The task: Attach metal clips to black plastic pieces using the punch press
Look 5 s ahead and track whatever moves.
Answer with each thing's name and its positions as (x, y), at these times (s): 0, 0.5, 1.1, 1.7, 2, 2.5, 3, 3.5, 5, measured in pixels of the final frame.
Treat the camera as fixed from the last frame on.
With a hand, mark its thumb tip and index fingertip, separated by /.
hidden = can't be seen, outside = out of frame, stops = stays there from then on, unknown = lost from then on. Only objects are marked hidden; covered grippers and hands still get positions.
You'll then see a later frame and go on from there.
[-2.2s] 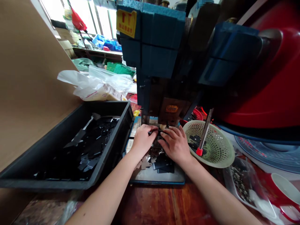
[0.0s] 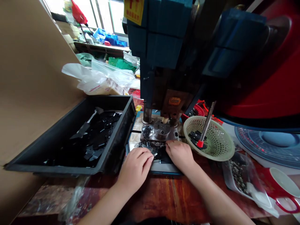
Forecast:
flat black plastic piece: hidden (152, 157) (153, 158) (152, 149) (154, 147) (158, 149) (159, 125) stops
left hand: (151, 158)/(153, 157) (144, 157)/(147, 157) (146, 158)/(148, 158) (147, 147)/(149, 145) (148, 147)/(149, 144) (159, 149)/(159, 145) (158, 125)/(159, 124) (158, 125)/(160, 120) (153, 130)/(155, 128)
right hand: (169, 145)/(169, 146) (171, 135)/(170, 136) (168, 147)/(167, 148) (164, 125)/(164, 125) (166, 125)/(163, 126) (162, 150)/(161, 150) (166, 126)/(165, 126) (166, 125)/(165, 123) (162, 130)/(161, 128)

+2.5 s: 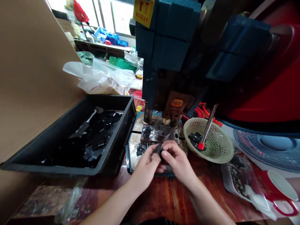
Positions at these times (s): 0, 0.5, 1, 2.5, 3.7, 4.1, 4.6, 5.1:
flat black plastic piece: (159, 151) (160, 126) (160, 125) (160, 128) (162, 128) stops
small metal clip: hidden hidden hidden (152, 131) (156, 126) stops
left hand: (160, 150)/(159, 146) (159, 126)/(160, 125) (158, 126)/(161, 121) (154, 131)/(156, 129) (156, 123)/(157, 122) (155, 123)/(156, 123) (159, 124)/(161, 124) (158, 124)/(160, 124)
right hand: (163, 151)/(162, 151) (167, 127)/(165, 127) (166, 126)/(166, 124) (163, 131)/(162, 129) (162, 132)/(161, 129) (163, 131)/(162, 129) (167, 134)/(165, 128) (163, 132)/(161, 128)

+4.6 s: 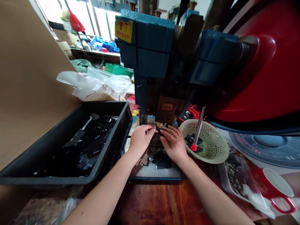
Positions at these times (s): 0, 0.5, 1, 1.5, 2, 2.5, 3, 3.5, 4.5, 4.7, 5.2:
flat black plastic piece: (157, 131) (156, 131) (157, 132) (157, 132) (157, 132) (163, 132) hidden hidden hidden hidden hidden
small metal clip: (152, 131) (150, 131) (140, 135) (131, 153) (131, 159) (133, 168) hidden hidden hidden hidden hidden
left hand: (154, 128)/(156, 128) (153, 129)/(155, 128) (145, 133)/(146, 132) (137, 149)/(139, 146) (133, 162)/(136, 157) (137, 167)/(139, 162) (147, 163)/(148, 156) (139, 168)/(144, 156) (139, 170)/(146, 157) (139, 170)/(144, 158) (150, 182)/(153, 167)
right hand: (162, 137)/(159, 132) (157, 137)/(156, 132) (198, 148)/(184, 146) (201, 150)/(183, 148) (197, 150)/(182, 149) (164, 130)/(165, 132) (179, 152)/(175, 151) (149, 162)/(147, 161) (151, 178)/(146, 174) (155, 164)/(151, 159) (163, 168)/(158, 161)

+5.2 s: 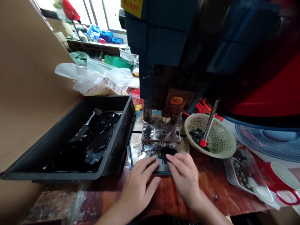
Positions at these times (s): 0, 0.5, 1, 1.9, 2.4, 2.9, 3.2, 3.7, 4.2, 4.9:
flat black plastic piece: hidden (153, 154) (158, 154) (155, 139) (155, 136) (159, 131) (161, 128) (161, 123) (162, 126) (162, 126)
left hand: (157, 176)/(160, 161) (150, 161)/(153, 165) (154, 159)/(159, 158) (152, 135)/(152, 133) (152, 133)/(151, 131) (155, 130)/(154, 127) (157, 127)/(158, 125) (157, 124)/(159, 120) (156, 127)/(158, 123) (154, 169)/(155, 157)
right hand: (170, 163)/(165, 156) (155, 173)/(147, 168) (169, 144)/(168, 145) (167, 124)/(165, 125) (171, 130)/(162, 125) (172, 130)/(163, 126) (171, 127)/(166, 125) (167, 125)/(166, 123) (177, 132)/(174, 132) (186, 176)/(181, 172)

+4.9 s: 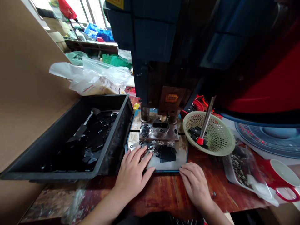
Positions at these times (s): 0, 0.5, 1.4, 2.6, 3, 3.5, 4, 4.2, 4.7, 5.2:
flat black plastic piece: hidden hidden hidden hidden hidden hidden hidden (160, 149) (157, 151) (155, 135)
small metal clip: hidden (150, 155) (153, 125) (146, 125) (139, 141) (135, 156) hidden hidden hidden hidden
left hand: (151, 168)/(153, 156) (146, 160)/(151, 156) (153, 124)/(154, 122) (148, 125)/(150, 121) (143, 140)/(145, 136) (140, 154)/(143, 149) (160, 155)/(163, 149) (161, 158)/(164, 150) (154, 151)/(157, 150) (149, 135)/(151, 129)
right hand: (184, 175)/(179, 171) (166, 127)/(165, 129) (161, 135)/(161, 124) (191, 136)/(182, 134) (201, 141)/(192, 144) (166, 125)/(167, 125) (191, 136)/(190, 135) (165, 144)/(162, 144) (167, 129)/(165, 130) (164, 122)/(162, 123)

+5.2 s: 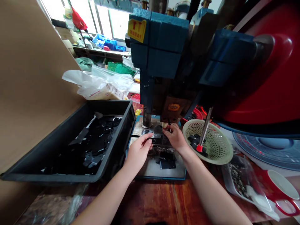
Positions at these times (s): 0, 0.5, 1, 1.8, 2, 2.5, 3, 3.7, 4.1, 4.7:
flat black plastic piece: (157, 141) (159, 131) stops
small metal clip: hidden hidden hidden hidden hidden hidden (152, 146) (150, 131) (155, 130) (153, 129)
left hand: (151, 140)/(153, 135) (158, 131)/(160, 128) (157, 129)/(160, 125) (153, 177)/(156, 165) (151, 174)/(155, 165) (155, 178)/(159, 167) (149, 149)/(153, 146) (153, 129)/(154, 128) (157, 128)/(159, 127) (155, 128)/(157, 126)
right hand: (165, 129)/(163, 129) (167, 131)/(167, 131) (167, 130)/(168, 129) (183, 182)/(178, 175) (183, 178)/(180, 176) (167, 131)/(166, 132) (162, 135)/(160, 131) (161, 137)/(160, 132) (165, 137)/(163, 131) (165, 137)/(164, 131)

